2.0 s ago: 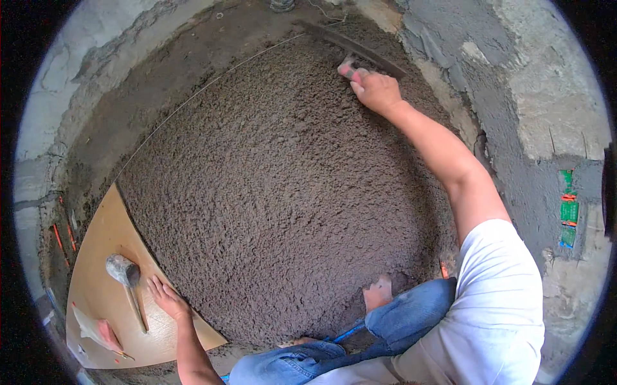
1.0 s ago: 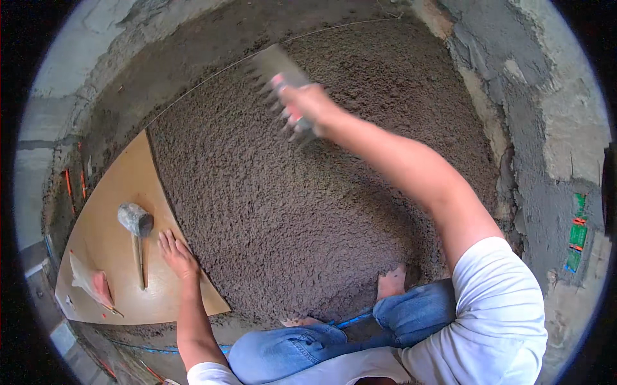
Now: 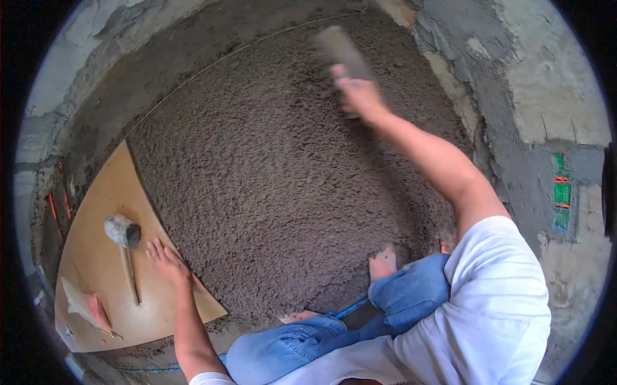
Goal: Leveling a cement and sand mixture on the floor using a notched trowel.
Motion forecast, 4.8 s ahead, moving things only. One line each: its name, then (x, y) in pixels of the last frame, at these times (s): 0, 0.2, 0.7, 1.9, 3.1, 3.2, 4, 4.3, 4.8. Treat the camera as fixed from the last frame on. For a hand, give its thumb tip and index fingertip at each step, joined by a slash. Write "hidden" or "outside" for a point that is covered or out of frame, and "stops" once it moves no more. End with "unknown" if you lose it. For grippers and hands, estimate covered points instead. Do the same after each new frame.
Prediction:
notched steel trowel with pink and grey handle: (348, 69) (415, 78) (427, 54) (317, 91) (424, 88) (413, 96) (353, 230) (396, 146) (469, 127)
right hand: (337, 80)/(339, 93) (391, 85)/(391, 97) (416, 70)/(419, 76) (323, 120)/(331, 125) (428, 109)/(429, 109) (420, 122)/(421, 120) (382, 244)/(382, 236) (393, 184)/(396, 184) (458, 148)/(462, 146)

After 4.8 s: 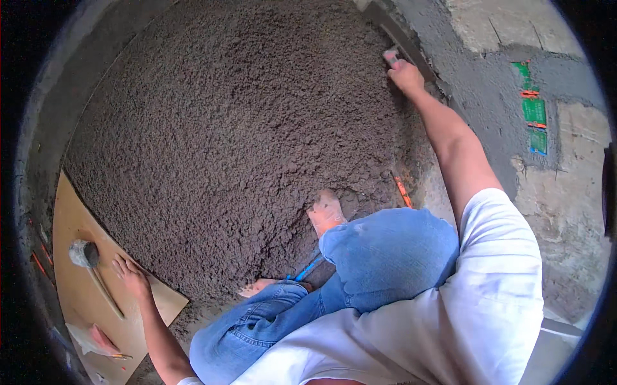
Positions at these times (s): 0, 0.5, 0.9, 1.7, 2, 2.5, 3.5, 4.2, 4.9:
notched steel trowel with pink and grey handle: (401, 48) (389, 40) (351, 97) (353, 71) (399, 47) (364, 20) (209, 159) (183, 133) (256, 20)
right hand: (392, 72)/(397, 69) (381, 66)/(387, 64) (353, 139)/(359, 131) (359, 106)/(365, 103) (391, 76)/(397, 75) (348, 43)/(353, 39) (236, 148)/(234, 142) (220, 155)/(223, 149) (242, 71)/(247, 63)

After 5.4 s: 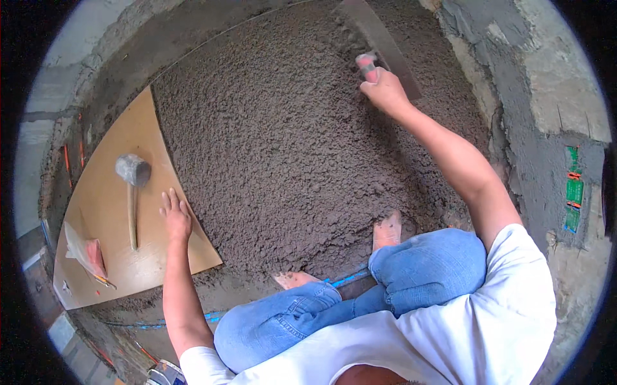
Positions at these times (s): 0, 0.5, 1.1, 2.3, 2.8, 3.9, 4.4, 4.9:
notched steel trowel with pink and grey handle: (379, 52) (305, 78) (346, 29) (212, 121) (204, 72) (196, 100) (255, 60) (348, 49)
right hand: (366, 84)/(371, 80) (323, 112)/(322, 103) (336, 63)/(344, 62) (237, 130)/(246, 124) (216, 101)/(228, 92) (207, 117)/(220, 114) (247, 91)/(260, 94) (345, 71)/(353, 68)

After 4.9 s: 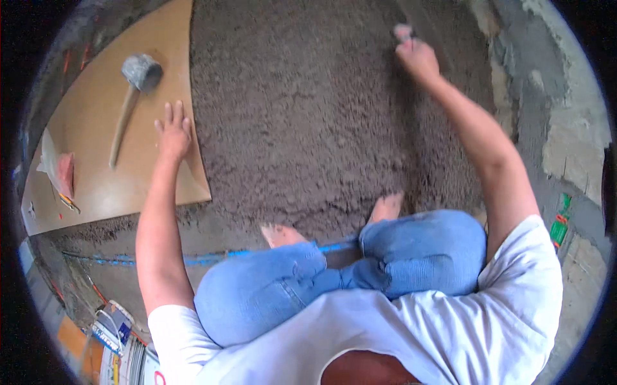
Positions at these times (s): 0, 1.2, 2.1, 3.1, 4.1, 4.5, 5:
notched steel trowel with pink and grey handle: (411, 31) (314, 175) (446, 143) (356, 168) (316, 195) (441, 162) (478, 187)
left hand: (190, 117)/(183, 100) (176, 119)/(173, 107) (180, 123)/(167, 105) (200, 119)/(181, 99) (180, 122)/(167, 104) stops
right hand: (400, 48)/(407, 48) (337, 213)/(339, 204) (429, 168)/(435, 165) (382, 189)/(380, 177) (343, 232)/(344, 221) (419, 190)/(422, 192) (460, 194)/(458, 199)

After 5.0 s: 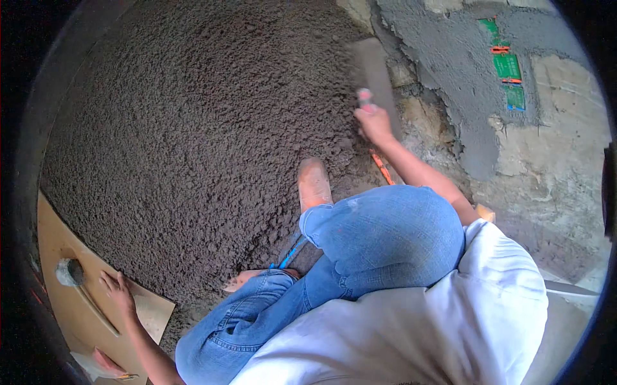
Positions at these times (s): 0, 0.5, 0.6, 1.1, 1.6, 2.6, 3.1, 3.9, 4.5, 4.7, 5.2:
notched steel trowel with pink and grey handle: (372, 89) (379, 61) (359, 64) (284, 79) (279, 22) (204, 128) outside (136, 38) (127, 206) (154, 82) (383, 91)
right hand: (358, 111)/(362, 117) (366, 87)/(372, 84) (349, 94)/(353, 90) (310, 121)/(314, 114) (272, 63)/(279, 58) (239, 140)/(242, 133) (276, 13)/(286, 15) (142, 72)/(155, 60) (161, 214)/(166, 195) (177, 112)/(191, 102) (371, 116)/(375, 120)

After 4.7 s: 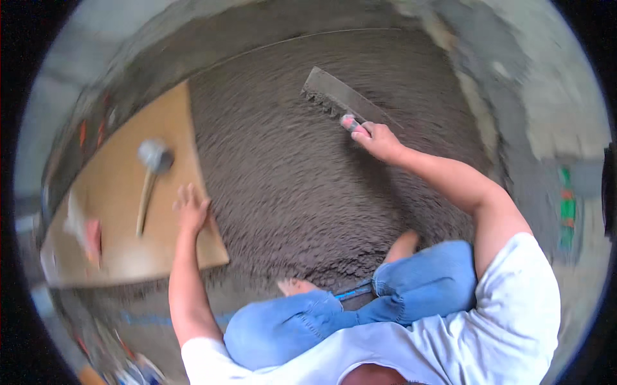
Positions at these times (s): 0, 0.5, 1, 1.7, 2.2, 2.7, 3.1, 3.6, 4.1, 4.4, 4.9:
notched steel trowel with pink and grey handle: (349, 104) (480, 207) (426, 108) (292, 220) (224, 128) (223, 150) (273, 336) (244, 227) (264, 227) (286, 267) (291, 314)
left hand: (204, 203)/(187, 187) (228, 228)/(220, 213) (198, 312)/(219, 296) (223, 372)/(220, 338) (217, 368)/(216, 342) outside outside outside outside outside outside
right hand: (355, 137)/(362, 137) (465, 221)/(465, 226) (417, 136)/(423, 133) (322, 225)/(322, 215) (240, 129)/(249, 130) (207, 128)/(209, 130) (284, 338)/(287, 342) (234, 258)/(244, 255) (259, 259)/(269, 257) (284, 294)/(288, 293) (306, 337)/(317, 327)

